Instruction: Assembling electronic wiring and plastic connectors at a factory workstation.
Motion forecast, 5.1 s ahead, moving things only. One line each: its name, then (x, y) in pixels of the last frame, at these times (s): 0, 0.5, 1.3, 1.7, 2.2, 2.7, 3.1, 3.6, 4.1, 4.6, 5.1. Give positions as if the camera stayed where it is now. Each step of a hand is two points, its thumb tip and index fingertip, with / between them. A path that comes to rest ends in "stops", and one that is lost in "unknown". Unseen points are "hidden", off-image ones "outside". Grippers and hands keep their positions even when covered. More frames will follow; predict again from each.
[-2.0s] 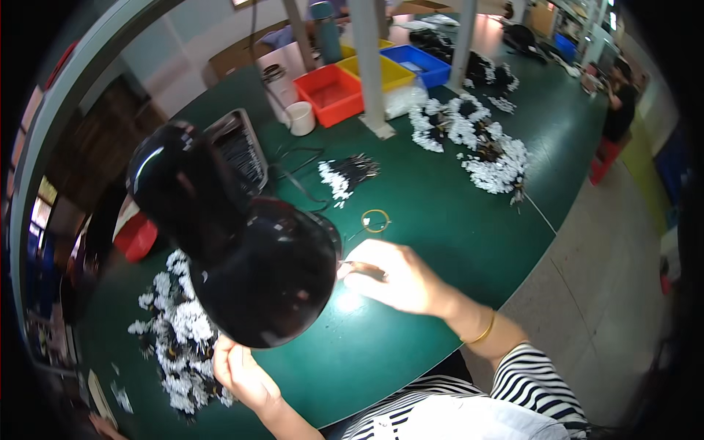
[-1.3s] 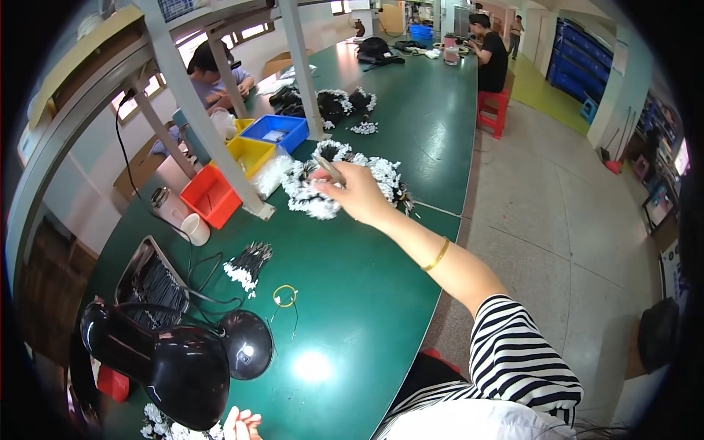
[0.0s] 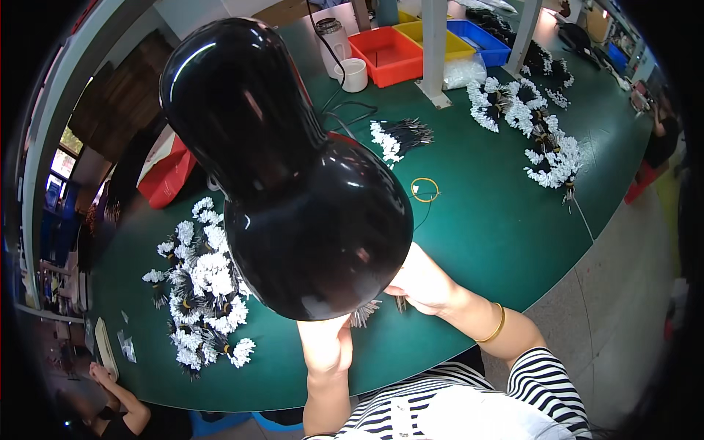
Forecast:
left hand: (343, 296)/(341, 278) (344, 301)/(335, 283) (336, 310)/(325, 289) (328, 318)/(320, 313) (338, 312)/(316, 307) (348, 306)/(332, 292) (357, 319)/(350, 298) (353, 315)/(344, 300) (360, 315)/(356, 291) (363, 304)/(358, 296) (358, 303)/(354, 299)
right hand: (367, 270)/(359, 269) (365, 289)/(362, 279) (386, 260)/(365, 232) (390, 266)/(379, 263) (378, 286)/(364, 246) (380, 278)/(372, 247) (376, 286)/(366, 278) (370, 288)/(365, 284) (366, 281)/(360, 275) (370, 276)/(369, 279) (365, 278)/(366, 282)

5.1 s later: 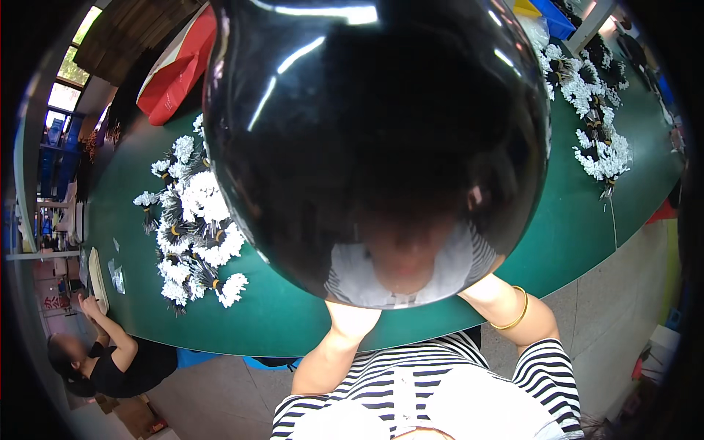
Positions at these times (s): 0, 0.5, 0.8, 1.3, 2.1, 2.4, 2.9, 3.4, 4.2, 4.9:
left hand: (379, 249)/(376, 244) (322, 272)/(299, 224) (330, 281)/(274, 234) (331, 279)/(309, 230) (373, 260)/(381, 226) (376, 257)/(384, 228) (375, 251)/(387, 229) (371, 261)/(355, 233) (364, 261)/(377, 235) (364, 268)/(374, 244)
right hand: (397, 222)/(396, 226) (404, 225)/(389, 211) (423, 201)/(402, 196) (417, 248)/(387, 209) (399, 247)/(395, 230) (398, 250)/(402, 227) (397, 243)/(401, 228) (399, 240)/(394, 223) (402, 249)/(399, 226) (397, 246)/(402, 224)

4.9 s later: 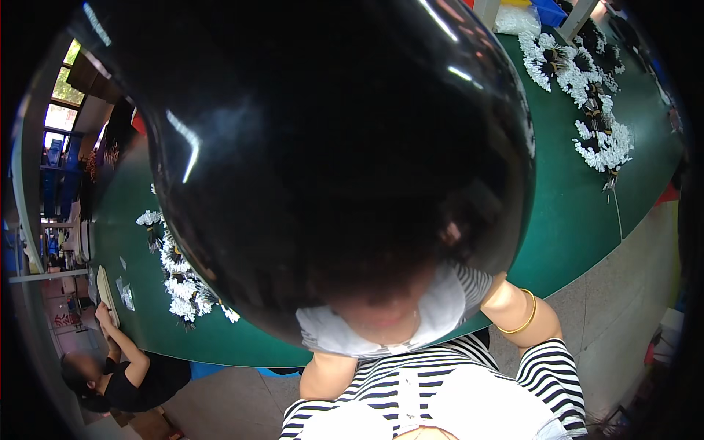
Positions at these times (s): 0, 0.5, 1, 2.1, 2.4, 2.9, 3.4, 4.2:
left hand: (361, 281)/(370, 256) (354, 274)/(370, 249) (365, 277)/(358, 247) (359, 277)/(368, 255) (355, 273)/(355, 242) (360, 283)/(362, 249) (359, 277)/(346, 242) (365, 280)/(354, 245)
right hand: (390, 261)/(395, 238) (386, 264)/(392, 244) (385, 263)/(394, 235) (387, 267)/(395, 247) (389, 266)/(391, 240) (385, 268)/(386, 244) (389, 272)/(389, 255) (388, 272)/(390, 236)

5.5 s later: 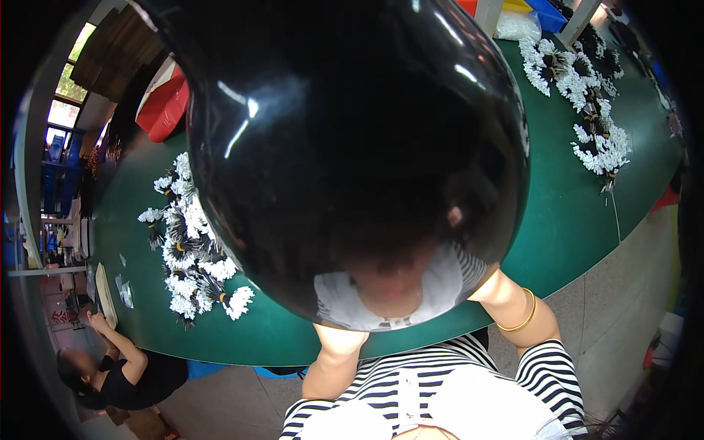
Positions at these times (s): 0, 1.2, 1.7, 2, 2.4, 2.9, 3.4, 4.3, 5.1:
left hand: (368, 281)/(335, 246) (370, 279)/(353, 256) (355, 270)/(341, 246) (355, 272)/(346, 254) (360, 274)/(346, 242) (359, 276)/(352, 250) (351, 270)/(342, 247) (358, 271)/(347, 247) (362, 271)/(348, 236)

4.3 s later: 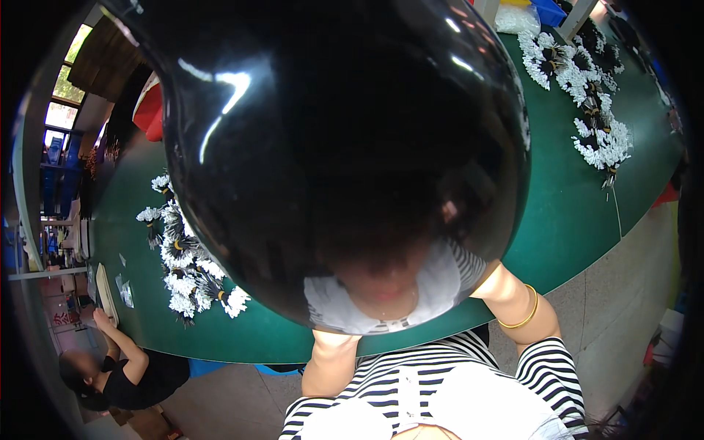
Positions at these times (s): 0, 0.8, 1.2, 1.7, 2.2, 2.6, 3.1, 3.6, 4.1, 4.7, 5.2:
left hand: (356, 266)/(345, 243) (360, 267)/(346, 231) (366, 267)/(346, 234) (366, 262)/(348, 235) (364, 264)/(346, 237) (376, 276)/(361, 247) (365, 270)/(350, 241) (367, 270)/(354, 249) (361, 271)/(356, 243) (358, 266)/(356, 242) (368, 271)/(361, 240)
right hand: (398, 258)/(394, 239) (400, 263)/(390, 245) (395, 262)/(389, 242) (400, 253)/(389, 230) (401, 249)/(403, 218) (397, 264)/(391, 228) (402, 260)/(391, 234) (406, 252)/(391, 242) stops

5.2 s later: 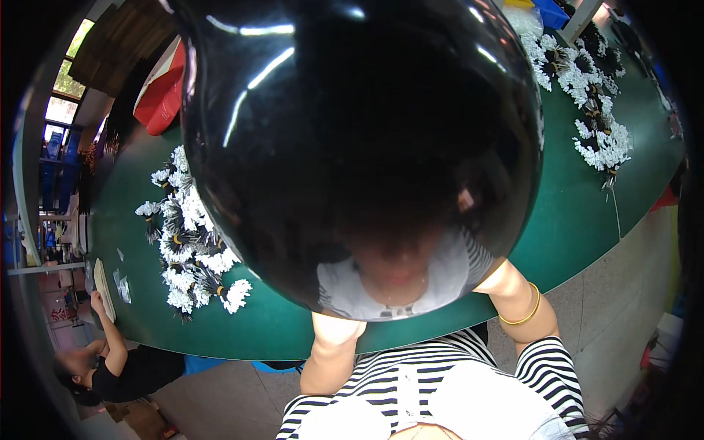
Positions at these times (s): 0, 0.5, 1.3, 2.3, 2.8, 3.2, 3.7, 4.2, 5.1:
bundle of black wires with white connectors: hidden hidden hidden hidden (372, 316) (381, 313) (374, 314) (386, 303) (410, 281)
left hand: (370, 267)/(363, 236) (360, 271)/(360, 249) (367, 268)/(352, 230) (374, 271)/(364, 242) (353, 274)/(341, 239) (375, 265)/(367, 254) (359, 261)/(356, 242) (373, 264)/(367, 254) (413, 292)/(389, 250)
right hand: (405, 266)/(396, 241) (407, 255)/(397, 237) (407, 260)/(400, 241) (402, 261)/(393, 240) (402, 257)/(390, 235) (403, 271)/(395, 245) (406, 265)/(388, 242) (402, 262)/(395, 243) (419, 230)/(393, 228)

